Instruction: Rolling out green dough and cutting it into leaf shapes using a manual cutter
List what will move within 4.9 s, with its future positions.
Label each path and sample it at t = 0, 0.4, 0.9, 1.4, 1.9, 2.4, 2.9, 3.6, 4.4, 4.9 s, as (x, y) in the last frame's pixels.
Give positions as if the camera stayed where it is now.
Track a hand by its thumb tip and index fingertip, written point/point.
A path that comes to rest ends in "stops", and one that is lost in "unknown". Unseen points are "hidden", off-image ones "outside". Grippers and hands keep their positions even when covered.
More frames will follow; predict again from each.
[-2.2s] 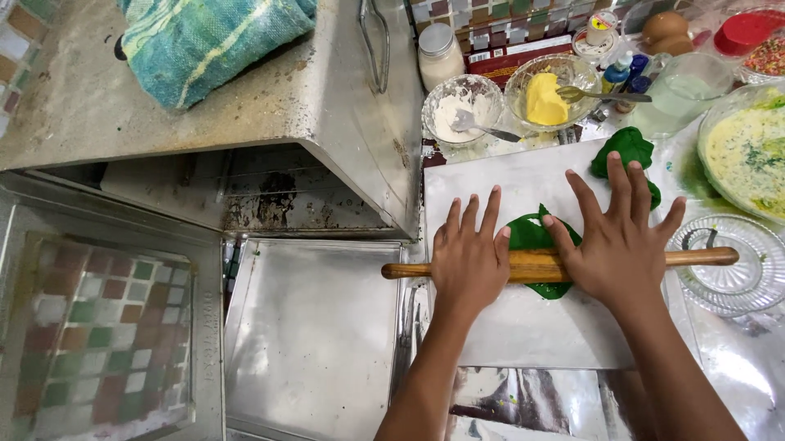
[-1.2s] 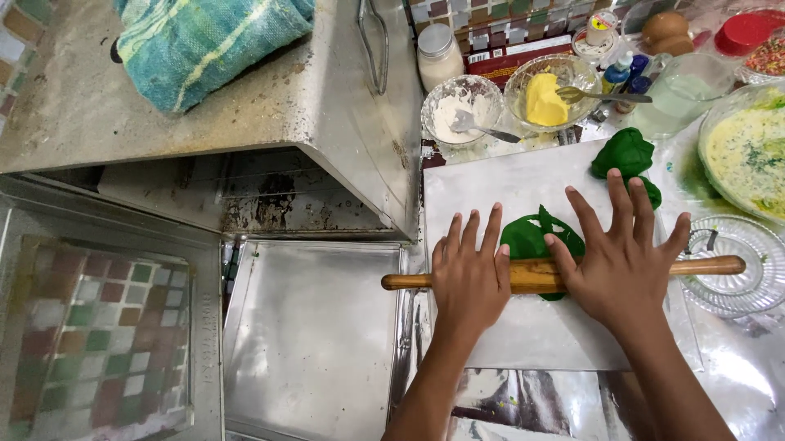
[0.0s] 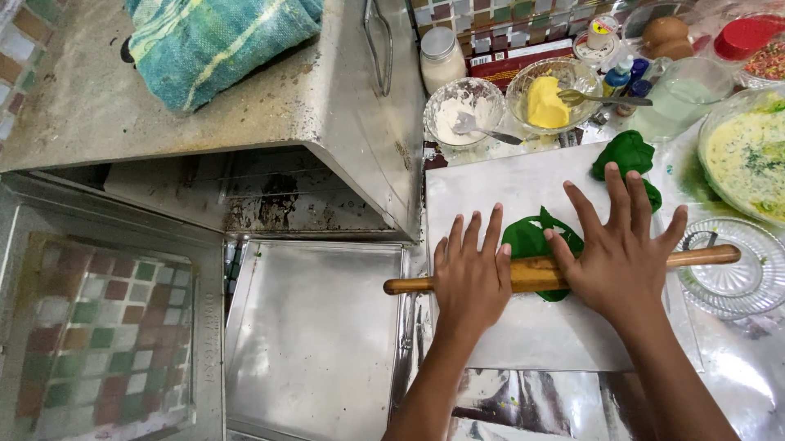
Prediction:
wooden rolling pin: (562, 272) (560, 265) (561, 270) (563, 274) (559, 263) (563, 269) (565, 275) (565, 298) (566, 311) (564, 312)
small metal leaf cutter: hidden hidden hidden hidden hidden hidden hidden (528, 270) (526, 268) (532, 245)
left hand: (505, 247)/(498, 206) (504, 234)/(494, 193) (504, 245)/(496, 207) (502, 247)/(498, 209) (506, 225)/(498, 185) (507, 234)/(500, 196) (507, 248)/(503, 208) (511, 274)/(500, 225) (492, 248)/(460, 209) (490, 250)/(460, 214)
right hand: (552, 235)/(570, 185) (550, 222)/(570, 174) (551, 232)/(566, 185) (549, 242)/(568, 195) (548, 216)/(569, 176) (550, 229)/(570, 187) (549, 240)/(569, 197) (567, 280)/(588, 237) (533, 278)/(529, 263) (542, 255)/(535, 238)

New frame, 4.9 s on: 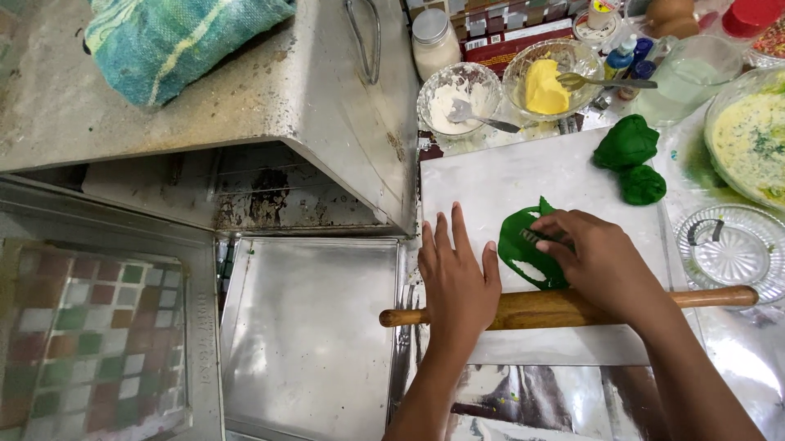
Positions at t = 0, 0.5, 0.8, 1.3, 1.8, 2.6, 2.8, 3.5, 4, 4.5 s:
wooden rolling pin: (567, 307) (568, 305) (568, 305) (566, 305) (566, 306) (567, 307) (567, 307) (569, 303) (556, 240) (556, 235)
small metal leaf cutter: (532, 238) (544, 191) (544, 173) (532, 225) (526, 241) (525, 244) (525, 244) (526, 250) hidden hidden
green dough leaf: (532, 239) (543, 193) (541, 182) (548, 183) stops
left hand: (489, 244)/(456, 207) (489, 242)/(455, 205) (489, 242)/(455, 205) (489, 242)/(456, 207) (490, 244)/(456, 207) (489, 243)/(456, 208) (489, 244)/(456, 209) (491, 258)/(487, 236) (492, 225)/(476, 213) (512, 219)/(486, 161)
right hand: (543, 248)/(535, 229) (550, 202)/(547, 196) (555, 182)/(551, 178) (540, 238)/(524, 219) (528, 254)/(518, 236) (531, 255)/(519, 239) (531, 258)/(520, 238) (575, 330)/(570, 290) (560, 268)/(561, 224) (562, 207)/(550, 162)

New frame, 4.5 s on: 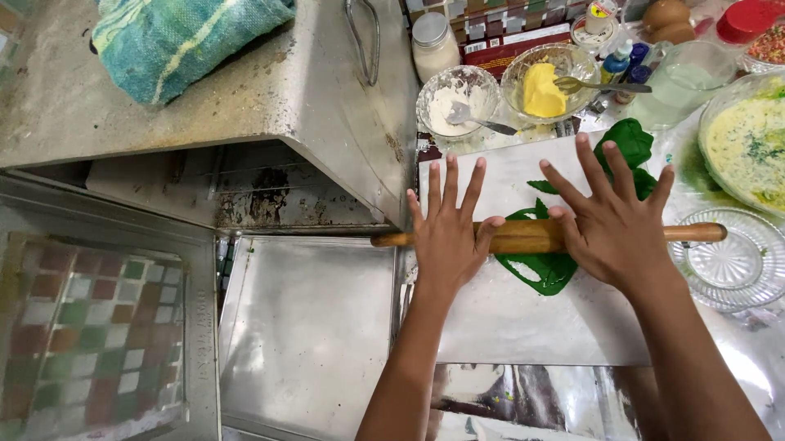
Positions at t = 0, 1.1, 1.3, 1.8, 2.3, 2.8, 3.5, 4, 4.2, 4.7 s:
wooden rolling pin: (548, 236) (550, 250) (547, 242) (547, 247) (548, 248) (545, 246) (542, 235) (544, 240) (545, 242) (546, 252)
left hand: (505, 220)/(481, 163) (499, 236)/(480, 198) (502, 226)/(478, 180) (501, 234)/(473, 190) (499, 233)/(474, 193) (496, 226)/(475, 183) (496, 208)/(477, 172) (495, 214)/(474, 182) (493, 219)/(476, 186) (511, 271)/(492, 216)
right hand: (554, 209)/(543, 164) (559, 224)/(550, 183) (557, 210)/(553, 166) (551, 222)/(554, 173) (546, 223)/(559, 171) (544, 220)/(566, 164) (535, 199)/(553, 147) (535, 205)/(552, 154) (535, 212)/(551, 161) (551, 227)/(550, 181)

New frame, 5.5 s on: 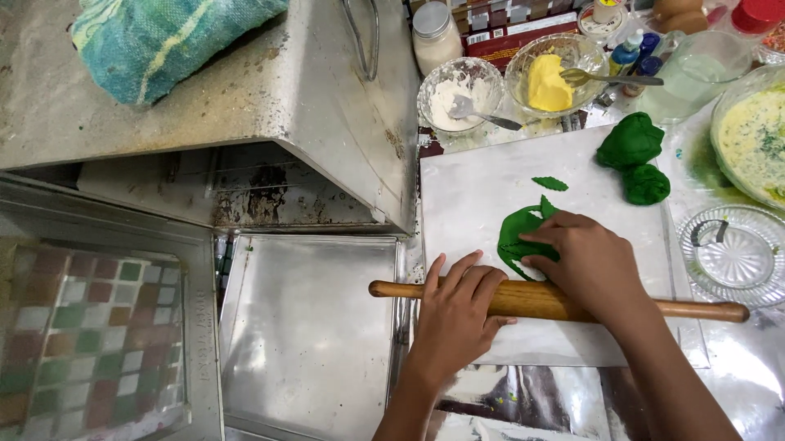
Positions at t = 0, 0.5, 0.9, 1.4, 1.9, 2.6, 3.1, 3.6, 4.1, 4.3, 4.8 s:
small metal leaf cutter: (526, 245) (528, 245) (530, 241) (540, 224) (518, 182) (515, 192) (521, 189) (529, 232) stops
green dough leaf: hidden hidden hidden (540, 225) (516, 182) (514, 192) (522, 196) stops
left hand: (513, 314)/(502, 277) (494, 243)/(494, 237) (498, 253)/(497, 235) (502, 258)/(494, 230) stops
right hand: (525, 259)/(524, 238) (531, 253)/(523, 241) (533, 250)/(529, 233) (539, 228)/(531, 212) (531, 186)/(528, 183) (528, 198)/(532, 197) (532, 199)/(529, 189) (540, 237)/(533, 221) (537, 243)/(539, 226) (539, 245)/(539, 227) (551, 269)/(567, 261)

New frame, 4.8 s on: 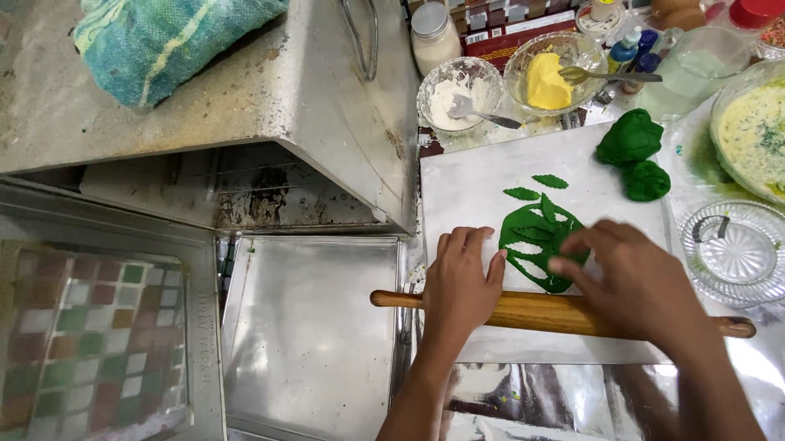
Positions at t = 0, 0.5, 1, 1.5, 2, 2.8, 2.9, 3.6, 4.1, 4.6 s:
wooden rolling pin: (559, 314) (566, 304) (567, 308) (568, 305) (561, 225) (558, 229) stops
left hand: (500, 253)/(490, 232) (521, 281)/(498, 277) (522, 239)/(541, 228) (524, 244)/(542, 217) (509, 209)/(477, 216) (489, 208)/(487, 183) (489, 214)/(486, 190) (490, 202)/(483, 174) (490, 213)/(485, 189) (493, 211)/(487, 180)
right hand: (552, 267)/(568, 258) (568, 330)/(559, 289) (563, 334)/(557, 300) (566, 332)/(560, 298) (568, 251)/(560, 211) (559, 205)/(547, 164) (560, 211)/(546, 168) (560, 197)/(552, 150) (562, 207)/(556, 159) (553, 199)/(556, 147)

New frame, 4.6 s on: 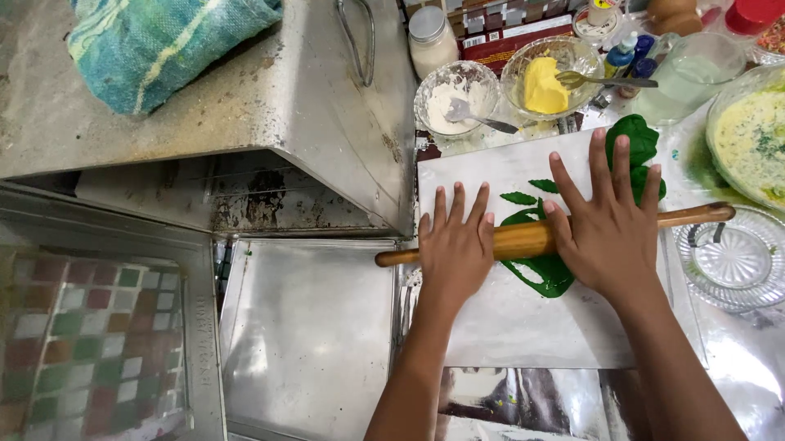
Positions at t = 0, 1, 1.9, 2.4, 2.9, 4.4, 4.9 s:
wooden rolling pin: (554, 238) (550, 228) (553, 237) (548, 225) (552, 232) (555, 244) (566, 294)
left hand: (490, 216)/(484, 185) (488, 202)/(483, 174) (488, 210)/(487, 183) (490, 188)/(482, 157) (489, 202)/(484, 170) (528, 271)/(506, 218) (532, 312)/(516, 269)
right hand: (549, 205)/(552, 153) (543, 184)/(553, 132) (545, 203)/(560, 152) (535, 181)/(557, 128) (539, 194)/(558, 142) (557, 214)/(560, 176) (549, 238)/(546, 222)

